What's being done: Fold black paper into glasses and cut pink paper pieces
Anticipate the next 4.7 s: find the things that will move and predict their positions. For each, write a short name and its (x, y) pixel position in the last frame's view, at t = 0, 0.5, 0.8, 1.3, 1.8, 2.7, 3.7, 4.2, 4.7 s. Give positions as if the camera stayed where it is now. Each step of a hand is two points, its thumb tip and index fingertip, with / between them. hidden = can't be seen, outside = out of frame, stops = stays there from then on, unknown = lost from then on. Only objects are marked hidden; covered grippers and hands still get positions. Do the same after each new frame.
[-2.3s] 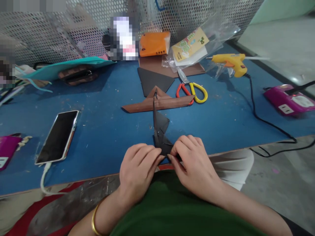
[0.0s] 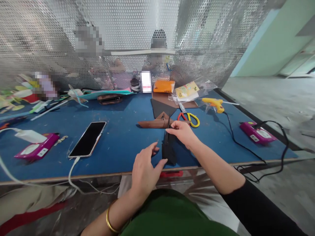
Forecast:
black folded paper glasses: (168, 144) (167, 139) (169, 142) (165, 148) (164, 151) (164, 150) (164, 145) stops
left hand: (162, 158)/(157, 144) (161, 142)/(154, 137) (158, 135)/(153, 130) (158, 133)/(157, 125) (159, 163)/(166, 161) (161, 160)/(165, 161) (161, 156)/(161, 161) (160, 156)/(160, 160) (163, 162)/(166, 159)
right hand: (165, 129)/(173, 131) (180, 129)/(185, 135) (182, 152)/(182, 135) (176, 164)/(168, 160) (173, 163)/(166, 161) (175, 161)/(169, 161) (169, 155)/(172, 162) stops

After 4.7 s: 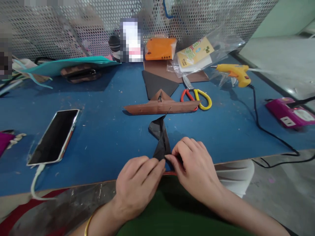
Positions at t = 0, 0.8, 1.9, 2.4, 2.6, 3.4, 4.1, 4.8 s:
black folded paper glasses: (161, 140) (162, 140) (160, 135) stops
left hand: (161, 166)/(165, 162) (168, 171)/(170, 163) (172, 170)/(172, 155) (181, 176)/(172, 153) (183, 177)/(170, 148) (182, 175)/(173, 147) (180, 176)/(173, 146) (181, 178)/(172, 146)
right hand: (170, 152)/(175, 159) (173, 152)/(177, 152) (180, 158)/(168, 147) (177, 122)/(162, 117) (181, 135)/(161, 131) (175, 133)/(158, 123) (154, 90)/(150, 89) (141, 102)/(136, 103)

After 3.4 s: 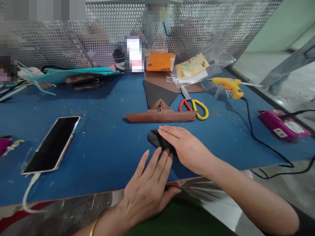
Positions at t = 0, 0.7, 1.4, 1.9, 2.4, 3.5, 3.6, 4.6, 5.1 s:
black folded paper glasses: (159, 141) (159, 141) (159, 143) (160, 145) (158, 147) (166, 129) (167, 130) (161, 145) (162, 142)
left hand: (181, 186)/(172, 156) (179, 188)/(172, 156) (180, 190)/(172, 156) (177, 191)/(172, 163) (173, 181)/(165, 162) (145, 126)/(149, 126) (144, 126)/(148, 126) (141, 139)/(141, 129) (129, 134)/(133, 125)
right hand: (175, 142)/(158, 132) (154, 101)/(150, 100) (142, 112)/(137, 112) (189, 145)/(180, 139) (156, 128)/(157, 128) (189, 113)/(181, 120) (189, 116)/(181, 122) (180, 135)/(178, 132) (187, 132)/(185, 130)

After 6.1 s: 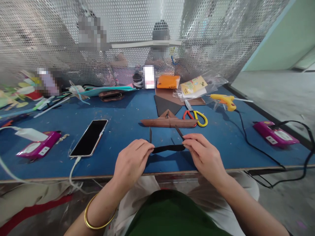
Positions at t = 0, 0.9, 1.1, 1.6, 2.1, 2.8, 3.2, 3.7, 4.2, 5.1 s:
black folded paper glasses: (167, 148) (167, 145) (168, 144) (167, 136) (172, 140) (171, 142) (170, 147) (167, 139) (164, 135) (173, 136)
left hand: (151, 148)/(154, 149) (153, 144)/(156, 140) (155, 140)/(155, 145) (155, 130)/(153, 139) (168, 137)/(165, 143) (160, 137)/(165, 140) (157, 138)/(163, 140) (153, 138)/(149, 137) (166, 137)/(164, 147) (167, 132)/(169, 147)
right hand: (188, 144)/(182, 146) (186, 140)/(180, 138) (183, 137)/(181, 140) (184, 131)/(182, 134) (180, 136)/(181, 141) (190, 136)/(184, 131) (186, 150)/(180, 153) (188, 148)/(180, 151) (175, 153)/(176, 145) (181, 138)/(184, 149)

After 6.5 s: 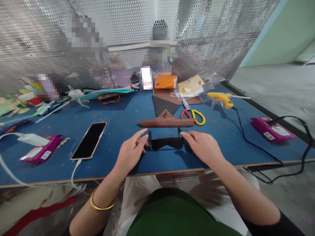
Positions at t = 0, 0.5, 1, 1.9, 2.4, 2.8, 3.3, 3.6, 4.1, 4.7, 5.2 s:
black folded paper glasses: (166, 142) (167, 142) (168, 142) (136, 110) (138, 111) (137, 109) stops
brown folded paper glasses with dots: (166, 121) (166, 121) (166, 121) (162, 121) (162, 121) (161, 120) (166, 128) (171, 117) (180, 97) (182, 99) (182, 99)
left hand: (149, 137)/(148, 129) (155, 141)/(159, 138) (156, 141)/(158, 137) (128, 114)/(129, 117) (129, 111)/(130, 106) (151, 119)/(152, 119) (150, 119)/(148, 125) (141, 108)/(141, 110) (152, 126)/(153, 128) (119, 85)/(123, 86) (119, 95)/(117, 92)
right hand: (181, 132)/(188, 143) (182, 137)/(177, 137) (186, 137)/(182, 134) (171, 126)/(167, 123) (171, 123)/(164, 120) (178, 112)/(172, 112) (177, 117)/(177, 122) (184, 109)/(183, 116) (191, 98)/(186, 98) (166, 118)/(163, 114) (165, 122)/(163, 116)

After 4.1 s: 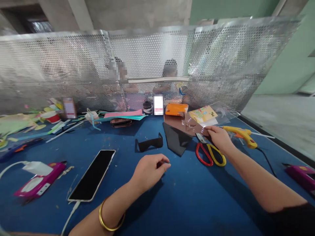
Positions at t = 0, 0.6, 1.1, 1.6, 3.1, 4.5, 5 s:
pink paper sheet: (123, 114) (123, 114) (123, 114) (124, 113) (128, 119) (125, 103) (141, 121)
left hand: (169, 164)/(170, 166) (138, 115)/(140, 115) (134, 121)/(131, 117) (136, 115)/(134, 112) (135, 125)/(134, 121) (121, 99)/(117, 95) (157, 122)/(159, 122)
right hand: (208, 131)/(202, 130) (182, 152)/(177, 145) (180, 155)/(177, 147) (180, 155)/(177, 147) (180, 155)/(176, 147) (180, 155)/(177, 147) (185, 144)/(196, 122)

